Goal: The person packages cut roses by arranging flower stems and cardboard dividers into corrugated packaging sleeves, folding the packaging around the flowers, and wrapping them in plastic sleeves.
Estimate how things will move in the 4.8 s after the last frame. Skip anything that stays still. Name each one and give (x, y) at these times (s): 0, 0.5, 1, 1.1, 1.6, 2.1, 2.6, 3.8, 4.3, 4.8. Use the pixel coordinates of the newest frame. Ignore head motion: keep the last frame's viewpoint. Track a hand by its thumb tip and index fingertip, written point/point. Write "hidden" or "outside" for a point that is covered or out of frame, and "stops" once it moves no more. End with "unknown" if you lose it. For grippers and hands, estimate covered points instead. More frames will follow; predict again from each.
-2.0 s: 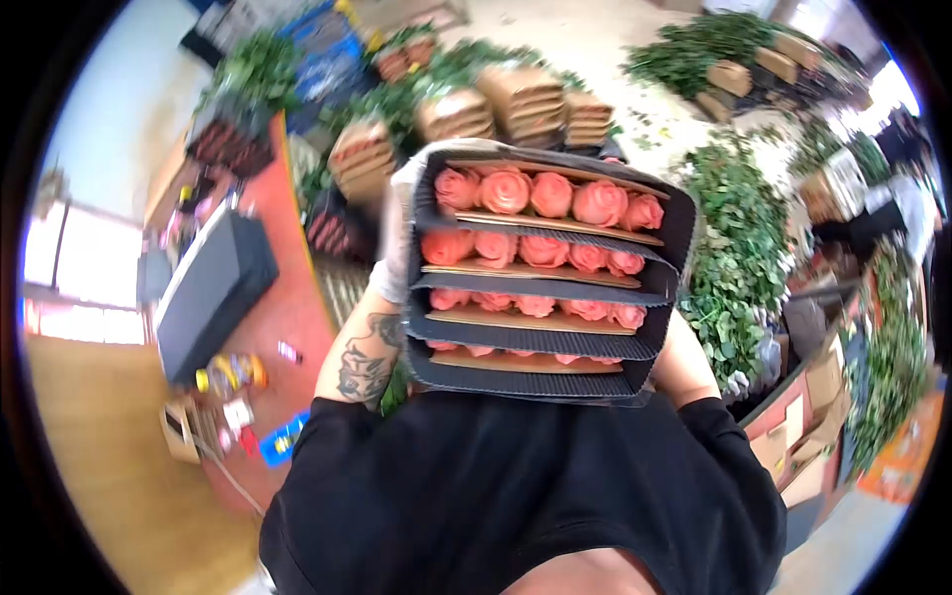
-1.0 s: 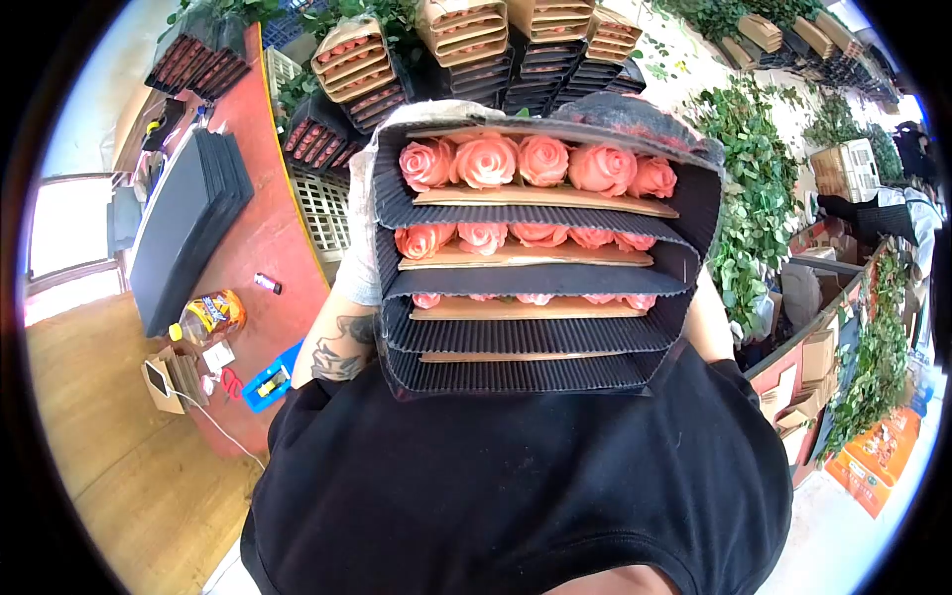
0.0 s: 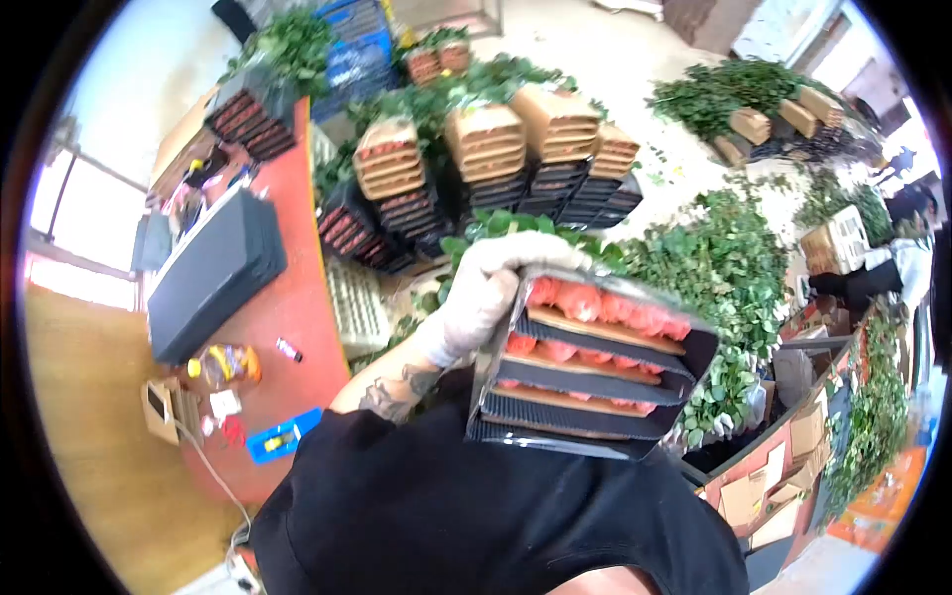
wrapped black pack of pink roses: (588, 345) (663, 368) (717, 297) (677, 255) (232, 124) (151, 68) (174, 57) (204, 85) stops
left hand: (517, 274)/(572, 262) (750, 376)/(739, 351) (634, 420)/(706, 300) (575, 405)/(608, 219) (246, 306)/(163, 204) (111, 86)/(116, 68) (154, 65)/(153, 56) (167, 91)/(174, 95) (226, 263)/(243, 258) (445, 415)/(445, 414)
right hand: (631, 342)/(626, 319) (649, 367)/(636, 343) (619, 309)/(605, 288) (584, 278)/(571, 260) (300, 89)/(302, 89) outside outside/(173, 24) (244, 34)/(245, 35) (223, 139)/(211, 155) (258, 318)/(219, 324)

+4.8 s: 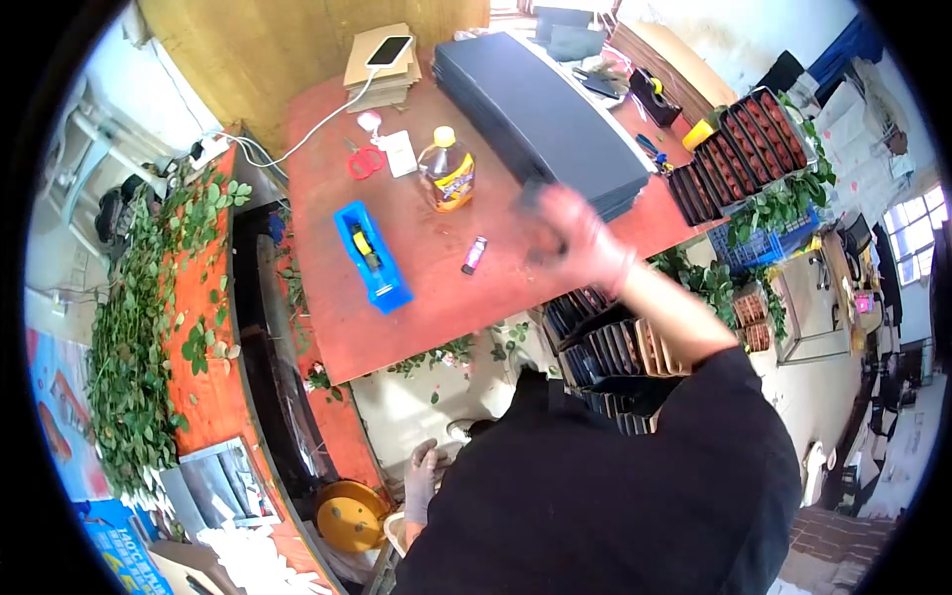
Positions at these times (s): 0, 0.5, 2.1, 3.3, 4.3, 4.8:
black corrugated sheet with clear plastic film: (543, 119) (555, 167) (162, 440) (222, 455) (202, 508) (207, 485)
brown cardboard divider: hidden hidden outside outside (164, 521) (194, 507)
left hand: (435, 449)/(433, 440) (467, 349)/(478, 337) (219, 577)/(213, 574) outside (228, 551)/(213, 539) (223, 533)/(239, 531)
right hand: (538, 268)/(530, 213) (598, 298)/(584, 290) unknown

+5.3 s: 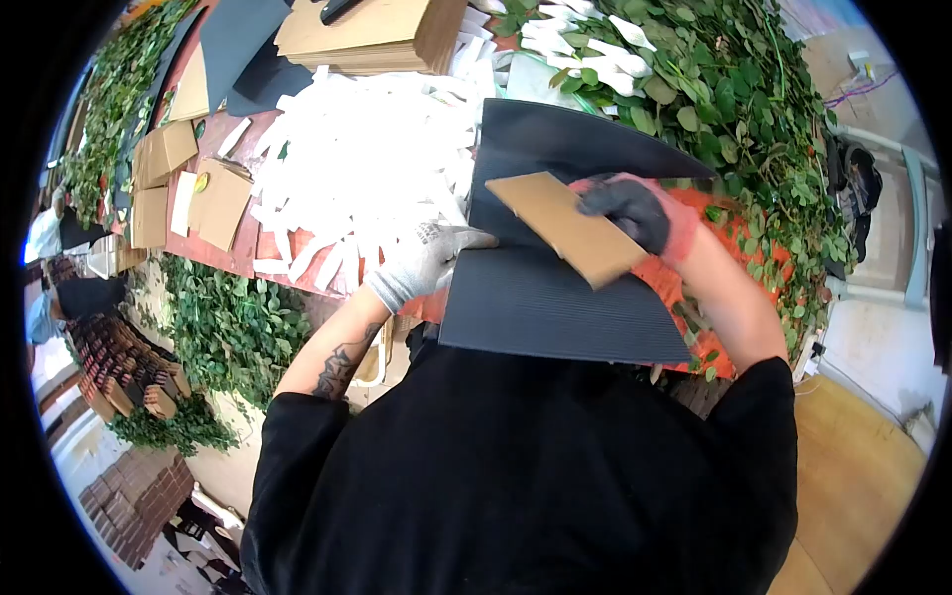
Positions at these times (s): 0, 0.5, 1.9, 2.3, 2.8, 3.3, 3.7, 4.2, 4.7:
black corrugated sheet with clear plastic film: (553, 260) (548, 222) (558, 243) (558, 243) (550, 256) stops
brown cardboard divider: (565, 226) (562, 140) (515, 206) (513, 207) (559, 203) (546, 219) (521, 204) stops
left hand: (474, 257)/(492, 241) (476, 257)/(494, 241) (482, 203)/(480, 191) (466, 231)/(479, 215) (467, 227)/(480, 210) (472, 224)/(478, 208) (459, 233)/(482, 226) (467, 252)/(484, 234) (457, 239)/(479, 232)
right hand: (589, 199)/(572, 202) (651, 164)/(641, 109) (564, 249)/(549, 208) (544, 244)/(513, 212) (585, 196)/(577, 180) (568, 204)/(547, 201) (539, 199)/(539, 198) (532, 204)/(550, 199) (547, 243)/(504, 222)

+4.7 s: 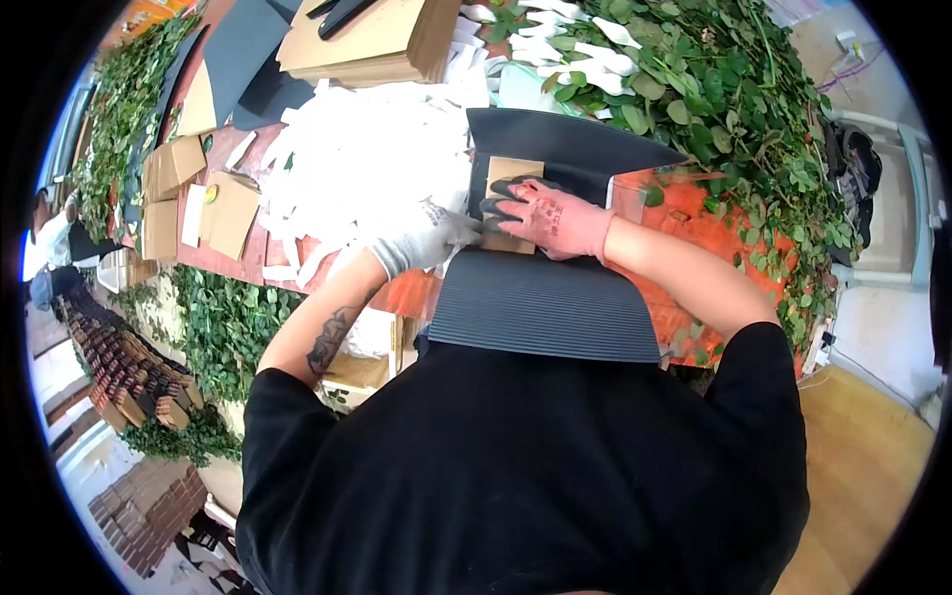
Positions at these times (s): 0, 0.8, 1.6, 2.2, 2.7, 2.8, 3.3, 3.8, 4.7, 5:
small bunch of roses with netted buds: hidden hidden hidden (653, 94) (653, 94) (653, 94) (677, 101) (769, 86) (681, 138) (681, 138)
left hand: (457, 239)/(478, 232) (431, 217)/(447, 204) (414, 273)/(369, 233) (342, 241)/(343, 217) (421, 267)/(418, 240) (421, 259)/(415, 231) (395, 240)/(344, 207) (356, 148)/(288, 110) (461, 7)/outside (464, 2)/outside
right hand: (544, 240)/(502, 222) (582, 258)/(574, 230) (558, 250)/(532, 232) (575, 244)/(556, 213) (660, 102)/(660, 55) (659, 102)/(658, 59) (673, 109)/(674, 68) (767, 104)/(774, 62) outside outside

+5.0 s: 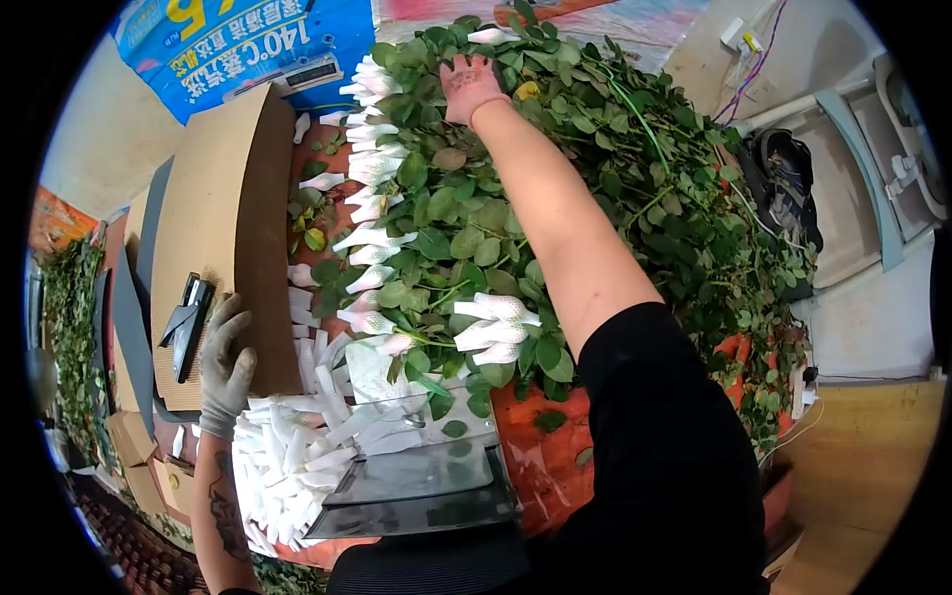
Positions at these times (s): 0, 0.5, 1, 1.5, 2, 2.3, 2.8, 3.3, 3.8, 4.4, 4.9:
large bunch of roses with netted buds: (469, 86) (480, 55) (495, 229) (531, 202) (531, 202) (531, 202) (531, 202) (531, 202) (531, 202) hidden hidden
bunch of pink roses with netted buds: hidden hidden hidden (490, 86) (563, 30) (669, 31) (702, 118) hidden hidden (837, 473) (498, 517)
single rose with netted bud: hidden hidden hidden hidden hidden hidden hidden (764, 258) (638, 402) stops
right hand: (456, 102)/(444, 64) (487, 51)/(480, 25) (520, 281)/(492, 248) (463, 195)/(434, 119) (561, 65)/(566, 52) (660, 56)/(668, 31) (689, 133)/(693, 76) unknown

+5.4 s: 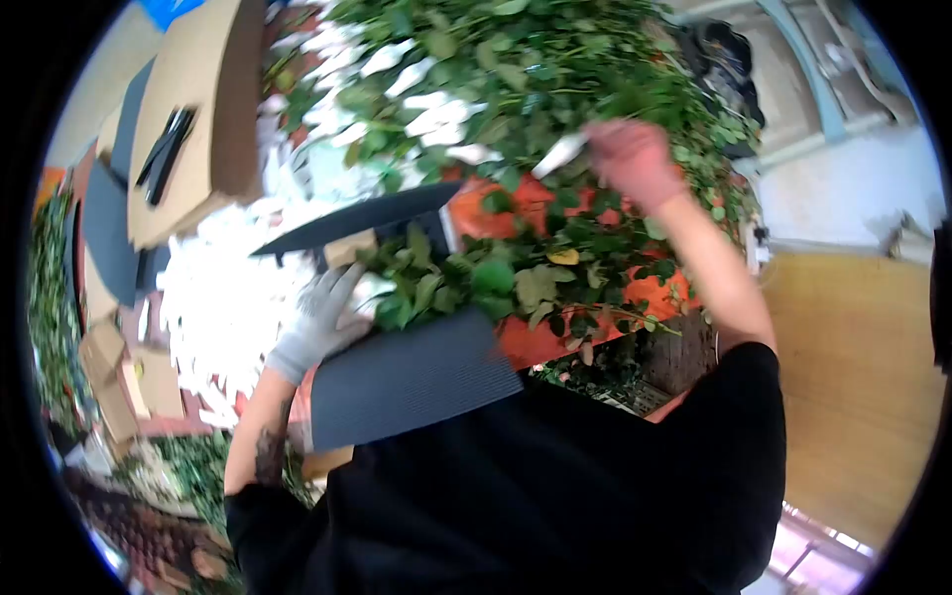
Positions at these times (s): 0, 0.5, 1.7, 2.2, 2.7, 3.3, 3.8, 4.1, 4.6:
bunch of pink roses with netted buds: (469, 280) (469, 280) (443, 248) (445, 256) (465, 261) (436, 252) stops
left hand: (365, 327)/(358, 264) (326, 359)/(301, 329) (347, 277)/(342, 253) (377, 302)/(356, 248) (374, 304)/(369, 250) (338, 313)/(339, 283) (357, 286)/(356, 257) (337, 316)/(335, 300) (341, 329)/(335, 326)
right hand: (592, 152)/(590, 141) (419, 311)/(390, 255) (404, 281)/(384, 255) (404, 287)/(390, 259) (433, 267)/(425, 237) (413, 294)/(406, 276) (420, 308)/(403, 298) (405, 312)/(385, 303) (406, 315)/(384, 295)

